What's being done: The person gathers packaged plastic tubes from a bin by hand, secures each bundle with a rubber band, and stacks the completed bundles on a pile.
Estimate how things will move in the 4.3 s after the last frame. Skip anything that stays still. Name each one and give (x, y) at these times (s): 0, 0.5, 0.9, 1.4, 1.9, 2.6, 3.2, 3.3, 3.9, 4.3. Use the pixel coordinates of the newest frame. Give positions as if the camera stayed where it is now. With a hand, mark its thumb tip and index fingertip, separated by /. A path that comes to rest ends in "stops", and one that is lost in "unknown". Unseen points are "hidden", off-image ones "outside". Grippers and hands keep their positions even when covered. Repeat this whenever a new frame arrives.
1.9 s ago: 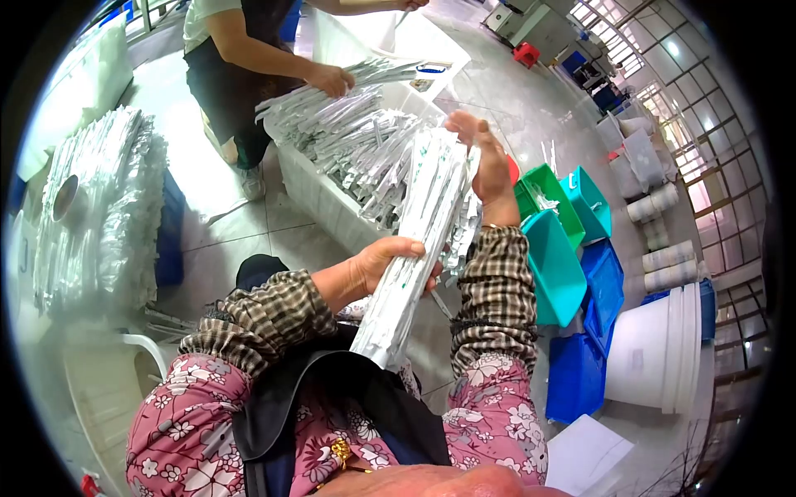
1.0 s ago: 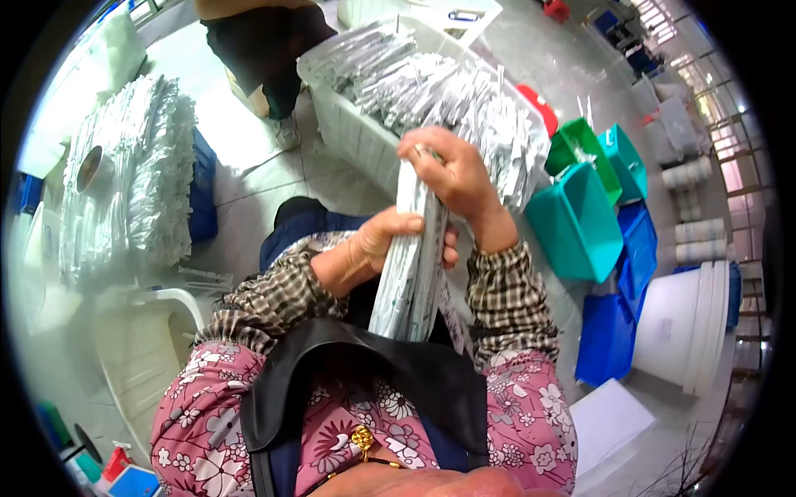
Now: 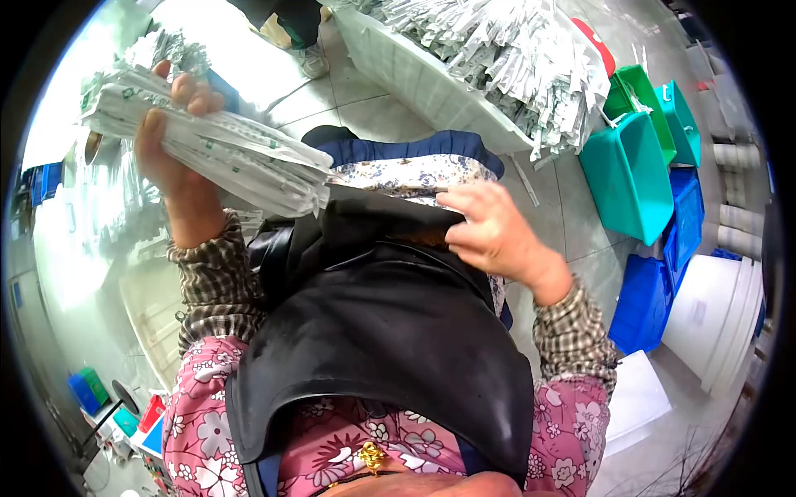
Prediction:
bundle of white packaged tubes: (209, 143) (237, 142) (238, 125) (233, 124) (285, 120) (369, 138) (332, 164) (346, 150) (319, 168) (325, 161)
thin tan rubber band: hidden hidden hidden hidden (467, 176) (496, 19) (439, 54) (428, 62) (355, 124) hidden
left hand: (155, 118)/(176, 70) (198, 118)/(215, 71) (233, 110)/(243, 60) (239, 119)/(252, 58) (317, 153)/(336, 81) (388, 209)/(413, 146) (321, 224)/(373, 156) (334, 214)/(380, 143) (342, 198)/(381, 148) (372, 135)/(382, 120)
right hand: (458, 241)/(455, 232) (443, 236)/(450, 235) (441, 245)/(449, 236) (448, 246)/(449, 240) (463, 193)/(466, 191) (456, 22)/outside (413, 146)/(387, 137) (417, 143)/(395, 131) (348, 198)/(326, 68) (363, 156)/(332, 126)

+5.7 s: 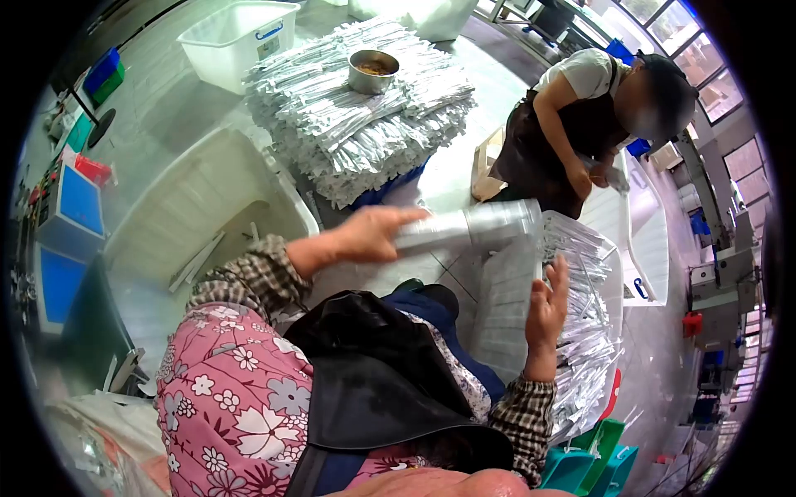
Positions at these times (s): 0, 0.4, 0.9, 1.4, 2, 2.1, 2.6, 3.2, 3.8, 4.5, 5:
bundle of white packaged tubes: (448, 231) (345, 130) hidden hidden hidden hidden hidden hidden hidden hidden hidden
bundle of white packaged tubes: hidden hidden (569, 410) (580, 413) (582, 405) (583, 405) (580, 414) (560, 416) (578, 425) (563, 369) (553, 399)
left hand: (401, 251)/(428, 215) (342, 152)/(348, 125) (503, 346)/(523, 336) (511, 370)/(513, 364) (497, 359)/(498, 356) (500, 357)/(500, 355) (503, 344)/(502, 342) (489, 348)/(489, 345) (546, 424)/(555, 394) (584, 359)/(580, 362) (557, 405)/(556, 409)
right hand: (534, 282)/(560, 258) (543, 354)/(542, 348) (560, 412)/(567, 420) (593, 403)/(591, 417) (575, 399)/(579, 403) (575, 398)/(580, 402) (581, 403)/(582, 411) (560, 403)/(561, 413) (590, 417)/(595, 413) (569, 373)/(580, 369) (600, 377)/(589, 362)

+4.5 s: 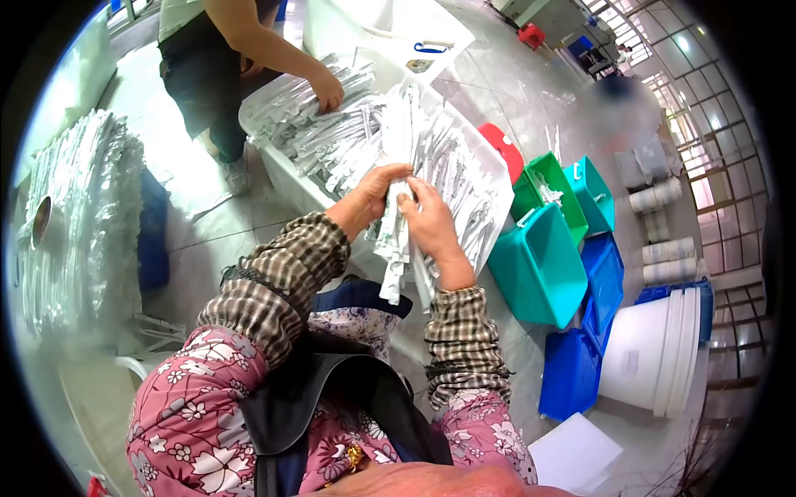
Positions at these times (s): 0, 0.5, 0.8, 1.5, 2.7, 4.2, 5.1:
bundle of white packaged tubes: (398, 196) (412, 238) (404, 231) (401, 203) (385, 198) (397, 237) (401, 249)
left hand: (409, 165)/(412, 170) (422, 241)/(430, 242) (411, 246)/(418, 247) (409, 228)/(417, 223) (392, 198)/(403, 197) (395, 230)/(429, 229) (408, 216)/(420, 211)
right hand: (402, 197)/(415, 179) (454, 158)/(428, 158) (524, 153)/(512, 156) (479, 200)/(493, 198) (405, 204)/(405, 189) (416, 157)/(395, 146) (455, 168)/(406, 154)

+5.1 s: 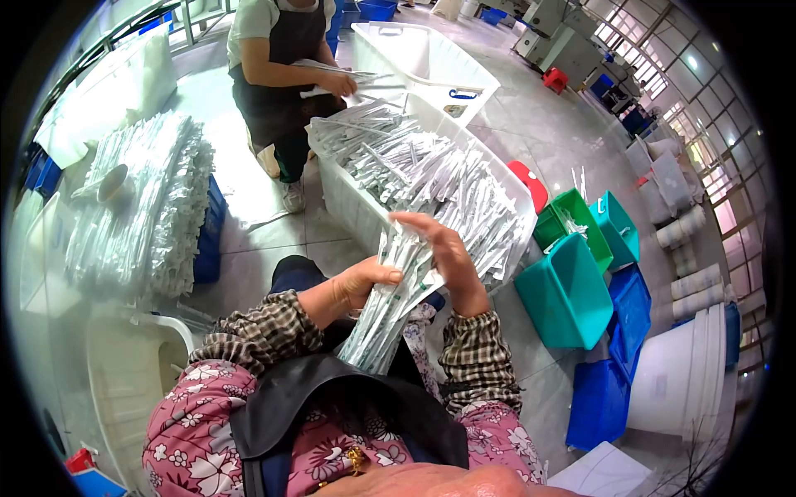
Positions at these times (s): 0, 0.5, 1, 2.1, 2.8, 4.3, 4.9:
bundle of white packaged tubes: (389, 298) (398, 304) (404, 292) (362, 274) (359, 273) (351, 273) (354, 281)
left hand: (399, 270)/(418, 267) (422, 287)/(431, 279) (421, 281)/(430, 277) (367, 259)/(379, 261) (365, 256)/(378, 258) (345, 268)/(372, 251) (360, 265)/(375, 258)
right hand: (441, 232)/(405, 214) (411, 247)/(403, 241) (409, 215)/(411, 208) (508, 241)/(514, 248) (505, 232)/(508, 237) (381, 234)/(378, 229) (382, 224)/(383, 200)

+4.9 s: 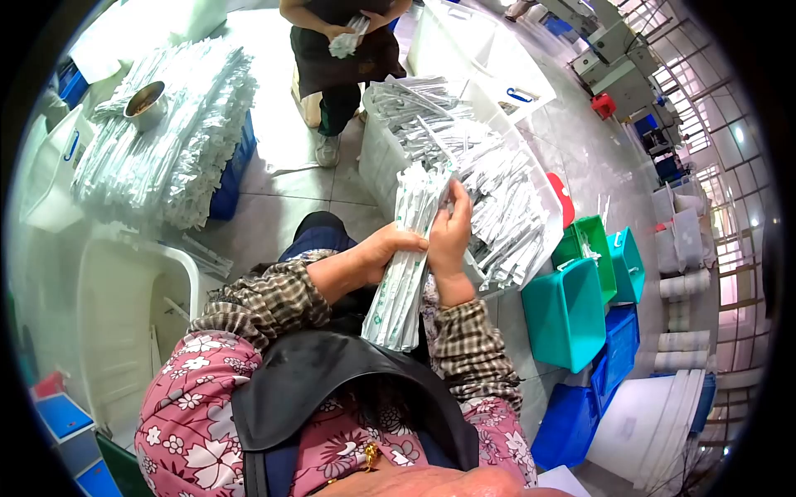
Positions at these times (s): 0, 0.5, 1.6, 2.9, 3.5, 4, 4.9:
bundle of white packaged tubes: (408, 258) (407, 274) (362, 237) (401, 238) (389, 250) (412, 236) (421, 253)
thin tan rubber band: hidden hidden (413, 327) hidden hidden hidden (495, 221)
pair of white packaged tubes: hidden hidden hidden (454, 233) (580, 203) hidden hidden
left hand: (428, 244)/(437, 240) (422, 263)/(437, 256) (356, 206)/(387, 208) (413, 217)/(428, 221) (402, 231)/(422, 226) (430, 226)/(451, 203) (419, 276)/(448, 263)
right hand: (448, 206)/(455, 182) (426, 195)/(412, 186) (417, 324)/(422, 320) (466, 228)/(469, 231) (593, 199)/(595, 200) (516, 206)/(516, 201) (488, 222)/(489, 217)

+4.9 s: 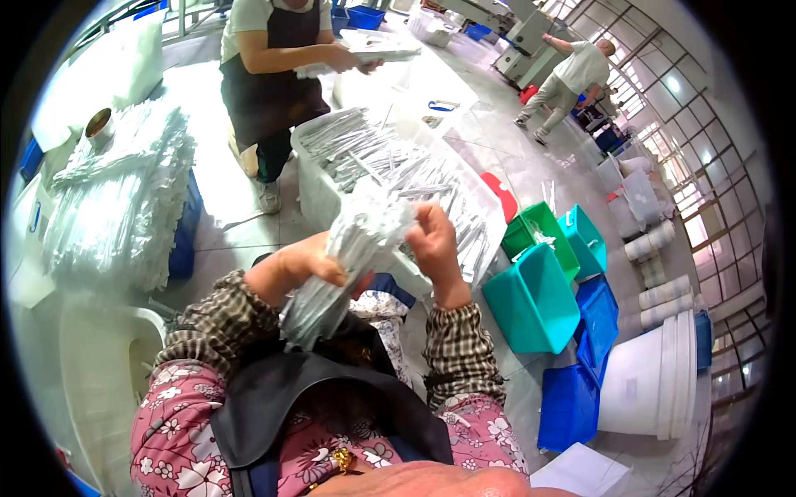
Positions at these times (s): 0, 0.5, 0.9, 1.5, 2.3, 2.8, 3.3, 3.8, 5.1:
bundle of white packaged tubes: (346, 261) (362, 287) (358, 271) (335, 305) (360, 290) (281, 237) (113, 175) hidden hidden
thin tan rubber band: (412, 221) (399, 296) (376, 292) hidden hidden hidden hidden hidden hidden
left hand: (346, 280)/(373, 266) (362, 318)/(389, 298) (368, 294)/(392, 268) (360, 299)/(376, 280) (358, 308)/(367, 295) (295, 269)/(295, 249) (139, 163)/(130, 170) (334, 271)/(335, 259) (326, 274)/(328, 268)
right hand: (405, 223)/(406, 218) (395, 307)/(387, 298) (368, 289)/(379, 229) (359, 299)/(352, 284) (379, 222)/(374, 220) (308, 175)/(315, 143) (356, 243)/(356, 235) (469, 237)/(482, 241) (451, 223)/(477, 221)

